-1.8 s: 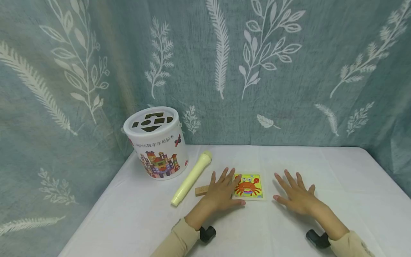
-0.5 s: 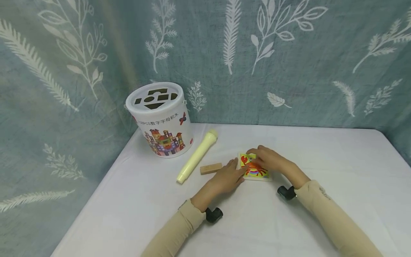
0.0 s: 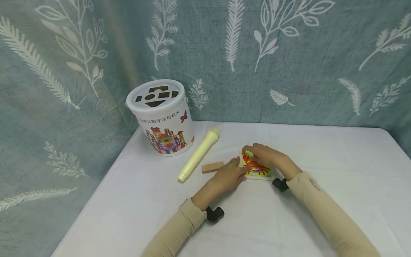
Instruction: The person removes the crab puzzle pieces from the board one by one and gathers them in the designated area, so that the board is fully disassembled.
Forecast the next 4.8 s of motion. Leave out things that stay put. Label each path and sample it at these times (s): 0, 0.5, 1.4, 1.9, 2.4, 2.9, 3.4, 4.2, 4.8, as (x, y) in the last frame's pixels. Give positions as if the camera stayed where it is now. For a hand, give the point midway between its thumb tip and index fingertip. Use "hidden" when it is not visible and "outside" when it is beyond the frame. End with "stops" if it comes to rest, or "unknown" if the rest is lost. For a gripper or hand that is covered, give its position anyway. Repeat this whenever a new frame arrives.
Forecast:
puzzle piece with open red crab claw: (247, 157) (246, 157) (250, 153) (281, 153) (281, 155) hidden hidden hidden hidden
right hand: (237, 156) (238, 154) (244, 147) (272, 147) (273, 149) (256, 151) (245, 155) (244, 155) (246, 151)

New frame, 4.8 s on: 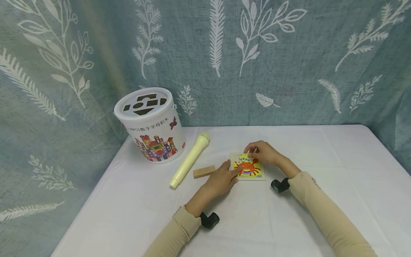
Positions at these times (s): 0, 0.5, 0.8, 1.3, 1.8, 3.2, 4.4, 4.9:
yellow puzzle piece with crab eyes: (246, 158) (246, 157) (250, 153) (283, 154) stops
right hand: (237, 154) (239, 153) (245, 149) (273, 148) (276, 150) (243, 159) (244, 155) (250, 147)

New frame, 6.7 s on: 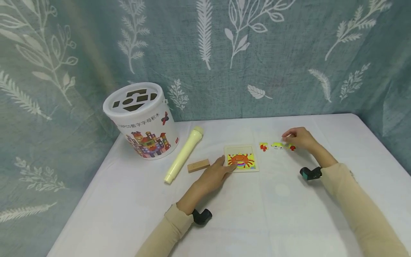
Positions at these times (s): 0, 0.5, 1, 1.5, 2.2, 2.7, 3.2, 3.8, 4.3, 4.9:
puzzle piece with red crab legs and shell edge: (232, 158) (232, 158) (232, 158) (232, 158) (232, 157) (232, 157) (237, 151) (268, 157) stops
right hand: (271, 139) (226, 154) (224, 156) (222, 156) (222, 156) (224, 155) (229, 148) (258, 153) (258, 154) (239, 151)

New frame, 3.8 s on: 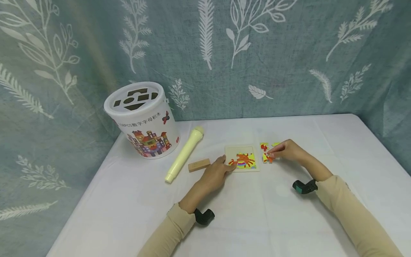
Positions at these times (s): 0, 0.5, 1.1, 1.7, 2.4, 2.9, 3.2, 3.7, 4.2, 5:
orange crab shell puzzle piece: (242, 157) (242, 157) (242, 157) (241, 156) (241, 155) (246, 152) (270, 153) (282, 159) stops
right hand: (258, 153) (258, 154) (239, 151) (231, 154) (233, 151) (240, 146) (261, 147) (273, 151) (272, 150) (238, 156)

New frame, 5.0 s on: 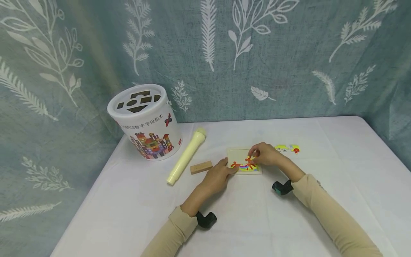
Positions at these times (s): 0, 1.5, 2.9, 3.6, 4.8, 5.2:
puzzle piece with orange crab side and yellow edge: (250, 159) (251, 159) (297, 160) stops
right hand: (241, 158) (244, 155) (287, 153) (284, 154) (228, 165) (228, 165)

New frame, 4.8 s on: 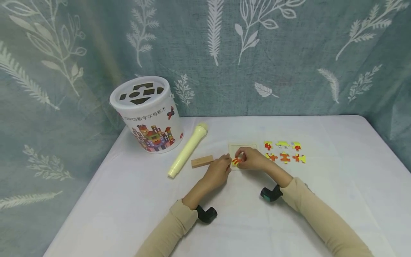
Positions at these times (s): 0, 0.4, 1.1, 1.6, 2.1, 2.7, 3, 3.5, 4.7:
yellow corner puzzle piece with red leg tips: (236, 162) (236, 162) (238, 159) (265, 156) (273, 169) stops
right hand: (228, 161) (229, 160) (233, 154) (257, 153) (265, 163) (262, 162) (247, 156) (234, 163) (238, 159)

